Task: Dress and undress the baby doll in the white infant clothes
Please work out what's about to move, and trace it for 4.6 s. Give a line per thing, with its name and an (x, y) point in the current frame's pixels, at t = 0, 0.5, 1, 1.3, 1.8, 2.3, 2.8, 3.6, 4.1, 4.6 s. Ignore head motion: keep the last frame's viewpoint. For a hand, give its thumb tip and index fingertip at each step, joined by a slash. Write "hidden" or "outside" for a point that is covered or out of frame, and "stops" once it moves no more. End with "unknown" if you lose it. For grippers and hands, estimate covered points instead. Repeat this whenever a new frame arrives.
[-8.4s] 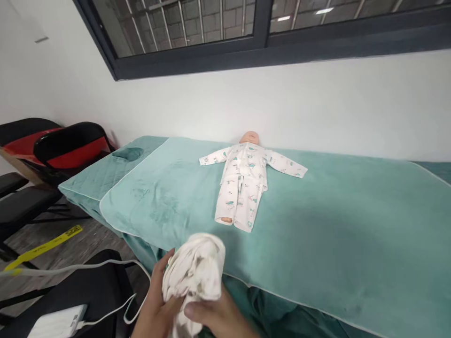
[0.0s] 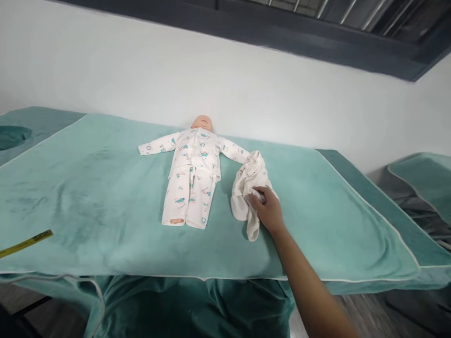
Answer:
bundle of white infant clothes: (251, 191) (254, 195) (274, 194) (283, 195) (287, 198) stops
right hand: (252, 196)/(254, 190) (271, 189)/(272, 186) (311, 189)/(315, 180) (254, 193)/(253, 177) (195, 131)/(202, 135) (203, 127)/(207, 134) (206, 128)/(206, 135) (204, 129)/(205, 132) stops

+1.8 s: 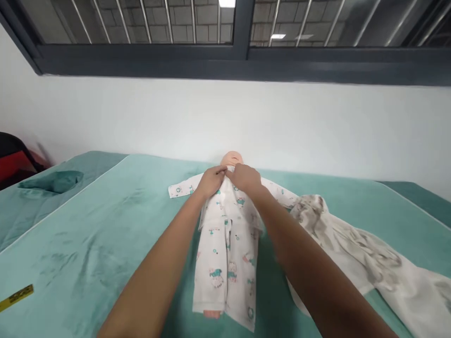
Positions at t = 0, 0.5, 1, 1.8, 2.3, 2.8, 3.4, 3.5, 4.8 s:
left hand: (223, 173)/(230, 169) (224, 172)/(234, 167) (225, 181)/(231, 175) (225, 175)/(235, 166) (224, 175)/(234, 169) (224, 176)/(233, 166) (228, 178)/(233, 172) (228, 181)/(233, 176) (224, 186)/(234, 181)
right hand: (226, 172)/(233, 175) (234, 167)/(239, 174) (239, 169)/(238, 175) (236, 169)/(236, 172) (236, 169)/(235, 172) (234, 168)/(233, 170) (242, 165)/(242, 167) (241, 166)/(242, 169) (231, 183)/(234, 186)

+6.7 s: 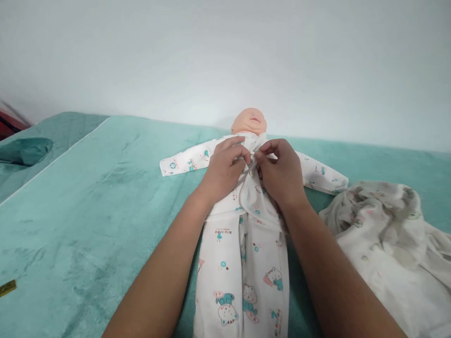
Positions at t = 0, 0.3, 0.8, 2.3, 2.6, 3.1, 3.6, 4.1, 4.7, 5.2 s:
baby doll: (244, 208) (244, 208) (244, 208) (244, 208) (244, 208) (244, 208) (244, 208) (241, 203) (243, 203) (259, 201)
white infant shirt with teal print: (247, 178) (249, 177) (251, 167) (259, 177) (268, 170) (297, 194) (292, 200) (207, 176) (203, 180) (216, 185)
left hand: (237, 164)/(250, 164) (236, 171)/(253, 165) (245, 181)/(252, 177) (248, 179)/(249, 177) (243, 182)/(240, 188) (165, 155)/(164, 163) (207, 156)/(210, 142) (196, 155)/(201, 149) (197, 153)/(198, 146) (188, 157)/(191, 142)
right hand: (258, 156)/(261, 153) (261, 155)/(267, 154) (244, 185)/(254, 189) (272, 171)/(273, 173) (289, 172)/(291, 178) (354, 199)/(359, 209) (280, 172)/(279, 158) (218, 153)/(215, 149) (208, 157)/(210, 158) (230, 144)/(224, 139)

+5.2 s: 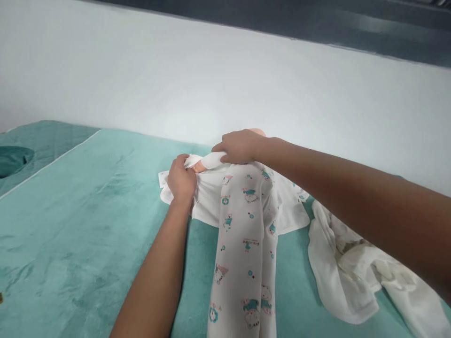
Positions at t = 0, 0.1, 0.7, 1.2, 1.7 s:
baby doll: (247, 207) (250, 206) (238, 211) (237, 207) (236, 211)
white infant shirt with teal print: (210, 195) (210, 195) (202, 196) (273, 202) (275, 202)
left hand: (187, 170)/(189, 158) (188, 171)/(189, 159) (188, 174)/(193, 165) (189, 174)/(192, 155) (271, 177)/(265, 175)
right hand: (223, 161)/(217, 157) (228, 159)/(221, 154) (229, 159)/(219, 153) (271, 179)/(262, 168) (273, 173)/(267, 167)

